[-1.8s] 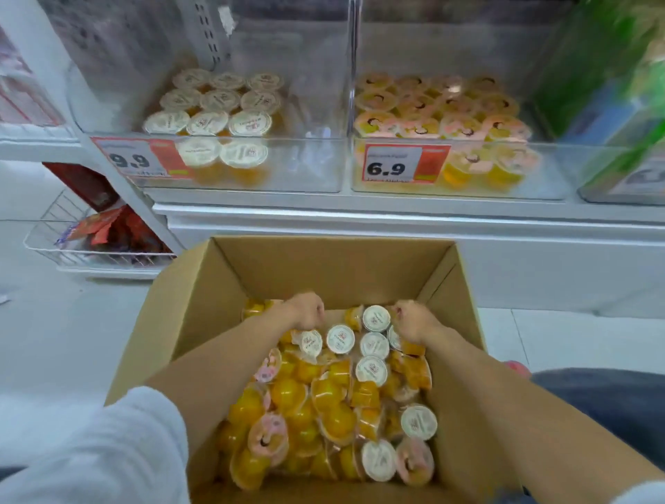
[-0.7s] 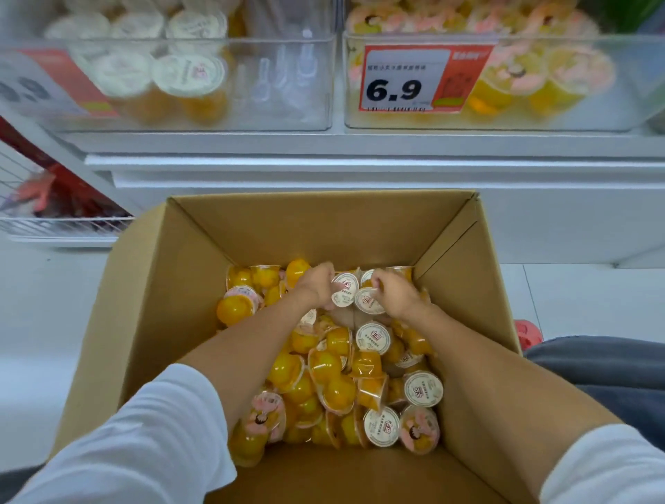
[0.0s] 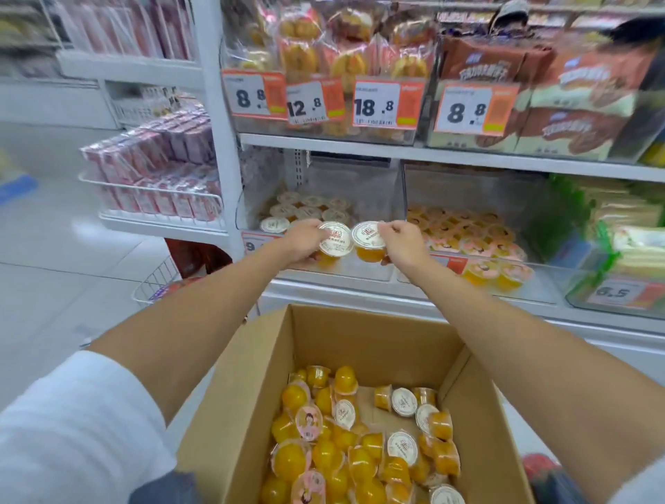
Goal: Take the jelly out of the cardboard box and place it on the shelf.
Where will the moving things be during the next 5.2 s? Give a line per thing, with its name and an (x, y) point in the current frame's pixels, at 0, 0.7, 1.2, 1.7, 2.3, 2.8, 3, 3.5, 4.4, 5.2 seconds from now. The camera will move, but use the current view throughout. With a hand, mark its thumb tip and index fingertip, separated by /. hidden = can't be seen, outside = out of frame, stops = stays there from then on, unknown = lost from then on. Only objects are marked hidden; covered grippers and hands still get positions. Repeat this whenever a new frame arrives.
white-lidded orange jelly cup: (334, 241) (290, 192) (289, 193) (290, 190) stops
white-lidded orange jelly cup: (369, 240) (315, 194) (313, 191) stops
pink-lidded orange jelly cup: (345, 380) (345, 380) (345, 380) (345, 380) (345, 380) (345, 380) (345, 380) (345, 380) (342, 375) (353, 289)
white-lidded orange jelly cup: (344, 414) (344, 414) (344, 414) (344, 414) (344, 414) (344, 414) (344, 414) (344, 414) (346, 409) (389, 296)
left hand: (329, 232)/(330, 237) (291, 202)/(290, 182) (298, 192)/(281, 180) (285, 188)/(283, 184) (277, 199)/(279, 184) (277, 207)/(287, 181) (289, 203)/(286, 194) (344, 301)/(339, 306) (345, 373)/(332, 372) (358, 277)/(362, 290)
right hand: (380, 224)/(375, 240) (326, 188)/(335, 191) (321, 186)/(326, 182) (318, 187)/(323, 182) (315, 195)/(311, 186) (321, 203)/(310, 188) (320, 199)/(309, 186) (368, 307)/(365, 308) (346, 418)/(349, 417) (393, 287)/(387, 292)

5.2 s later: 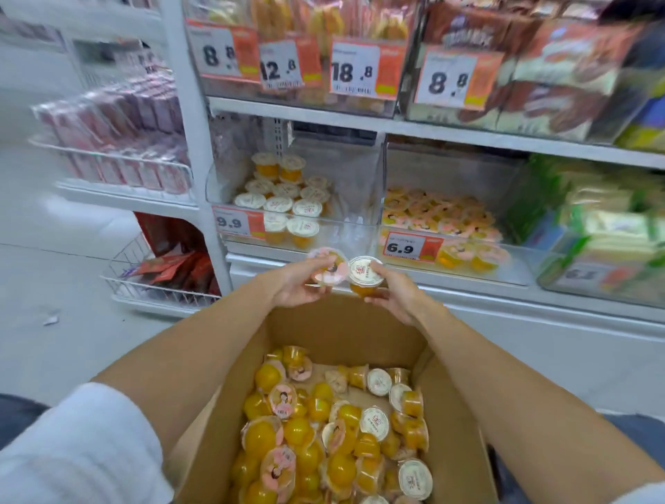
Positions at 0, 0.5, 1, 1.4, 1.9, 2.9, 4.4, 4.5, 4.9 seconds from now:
pink-lidded orange jelly cup: (327, 267) (270, 165) (279, 175) (335, 153) (433, 191) (397, 180) stops
white-lidded orange jelly cup: (365, 275) (323, 174) (313, 167) stops
white-lidded orange jelly cup: (357, 376) (357, 376) (357, 376) (357, 376) (357, 376) (357, 376) (349, 379) (350, 379) (341, 348)
white-lidded orange jelly cup: (399, 376) (399, 376) (399, 376) (399, 376) (399, 376) (399, 376) (377, 378) (378, 378) (367, 347)
left hand: (334, 255)/(338, 269) (276, 161)/(276, 170) (284, 171)/(276, 179) (340, 146)/(337, 153) (384, 167)/(376, 177) (385, 194)/(379, 202) (340, 373)/(340, 371) (341, 373)/(340, 373) (327, 342)/(326, 340)
right hand: (370, 267)/(364, 272) (330, 163)/(336, 180) (317, 166)/(328, 176) (348, 143)/(341, 157) (437, 190)/(441, 194) (400, 215)/(402, 213) (382, 385)/(384, 374) (385, 383)/(389, 375) (379, 353)/(381, 348)

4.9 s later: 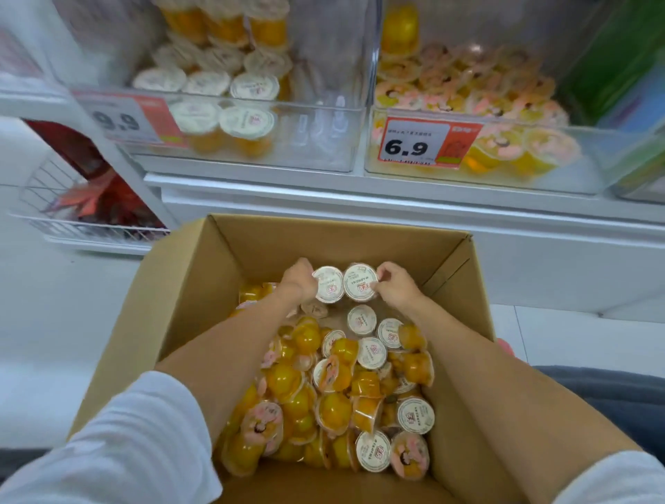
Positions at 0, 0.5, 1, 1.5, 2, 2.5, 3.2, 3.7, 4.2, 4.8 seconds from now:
white-lidded orange jelly cup: (327, 284) (205, 122) (168, 40) (161, 25) (148, 15) stops
white-lidded orange jelly cup: (359, 282) (280, 111) (215, 32) (197, 21) stops
white-lidded orange jelly cup: (362, 319) (362, 319) (362, 319) (362, 319) (362, 319) (362, 319) (358, 305) (312, 236) (130, 20) (155, 51)
white-lidded orange jelly cup: (412, 337) (412, 337) (412, 337) (412, 337) (412, 337) (401, 324) (387, 308) (368, 229) outside (249, 38)
left hand: (309, 279)/(309, 275) (183, 118)/(170, 110) (146, 33)/(143, 36) (145, 52)/(153, 16) (220, 107)/(219, 106) (348, 315)/(345, 304) (348, 308)/(346, 305) (293, 235)/(291, 227) (89, 30)/(102, 39) (178, 56)/(162, 39)
right hand: (374, 288)/(377, 283) (315, 123)/(298, 101) (246, 35)/(238, 37) (206, 42)/(210, 30) (283, 104)/(277, 112) (399, 329)/(397, 316) (390, 290)/(391, 297) (353, 223)/(357, 229) outside/(289, 15) (261, 44)/(270, 35)

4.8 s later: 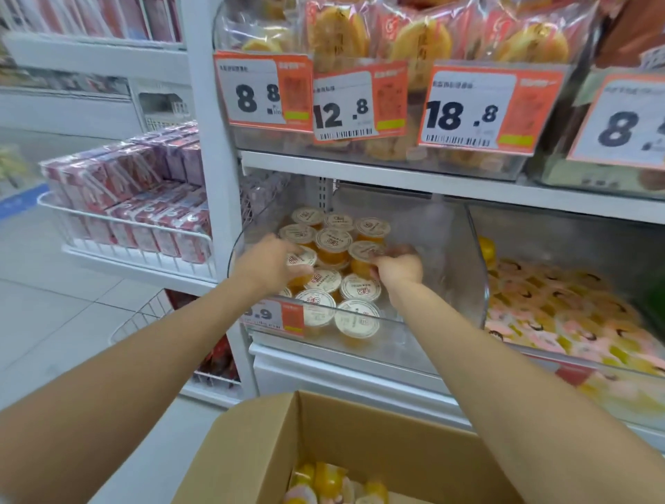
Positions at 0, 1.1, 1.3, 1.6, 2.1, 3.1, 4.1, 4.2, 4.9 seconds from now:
white-lidded orange jelly cup: (299, 264) (281, 257) stops
white-lidded orange jelly cup: outside outside outside outside outside (335, 277) (323, 263) stops
white-lidded orange jelly cup: outside outside outside outside outside (377, 286) (361, 268) stops
left hand: (314, 269)/(302, 252) outside outside outside outside (321, 262)/(307, 258) (336, 280)/(333, 275) (354, 300)/(353, 305) outside
right hand: (372, 260)/(379, 254) outside outside outside outside (392, 288)/(387, 284) (422, 300)/(407, 300) (431, 332)/(419, 334) outside

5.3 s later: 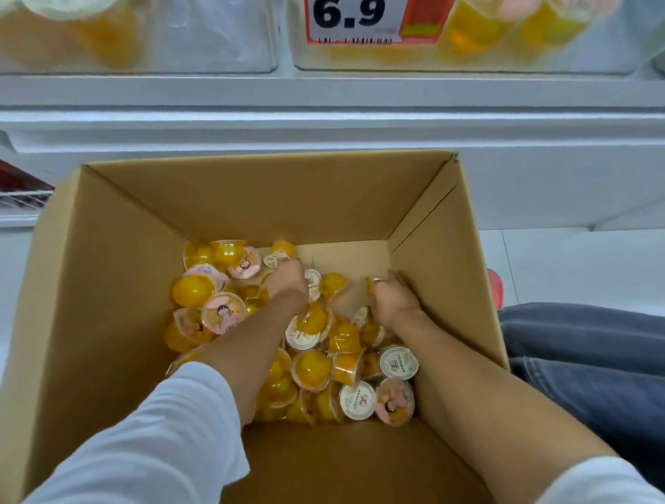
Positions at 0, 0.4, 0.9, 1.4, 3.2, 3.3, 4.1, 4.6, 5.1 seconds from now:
white-lidded orange jelly cup: (311, 284) (308, 261) (176, 134) outside outside stops
white-lidded orange jelly cup: (375, 288) (364, 256) (250, 137) outside outside stops
white-lidded orange jelly cup: (301, 334) (301, 334) (301, 334) hidden (300, 330) (304, 328) (292, 270) outside outside
white-lidded orange jelly cup: hidden (375, 311) (375, 311) (375, 311) (375, 311) (371, 306) (353, 250) outside outside
left hand: (295, 282)/(296, 278) (297, 254)/(301, 256) (158, 130)/(137, 125) outside (290, 321)/(294, 321) (293, 331)/(295, 316) (290, 256)/(282, 258) outside outside
right hand: (373, 305)/(374, 291) (370, 248)/(360, 249) (237, 137)/(233, 131) outside (380, 304)/(379, 307) (374, 303)/(373, 299) (368, 245)/(360, 238) outside outside

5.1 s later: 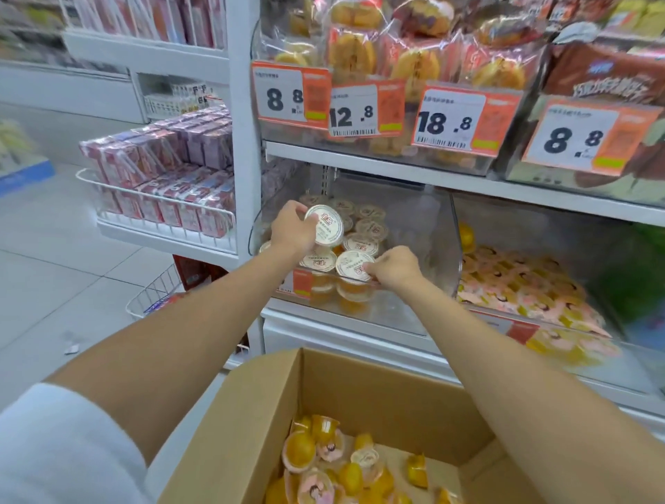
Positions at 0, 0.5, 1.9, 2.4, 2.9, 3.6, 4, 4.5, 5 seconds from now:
white-lidded orange jelly cup: (323, 227) (324, 202) (315, 192) stops
pink-lidded orange jelly cup: (315, 488) (315, 488) (315, 488) (315, 488) (320, 495) (328, 486) (413, 422) (523, 292) (499, 249)
pink-lidded orange jelly cup: hidden hidden hidden outside outside (387, 476) (458, 427) (611, 308) (559, 259)
left hand: (312, 214)/(309, 213) (306, 193)/(298, 192) (324, 226)/(315, 218) (365, 403)/(359, 406) (324, 486)/(330, 487) (326, 480)/(322, 469) (409, 414)/(398, 410) (526, 285)/(514, 275) (496, 259)/(508, 240)
right hand: (361, 268)/(373, 276) (358, 270)/(363, 277) (378, 257)/(380, 256) (445, 436)/(437, 440) outside (387, 471)/(392, 461) (457, 419)/(452, 409) (579, 298)/(570, 295) (532, 257)/(531, 259)

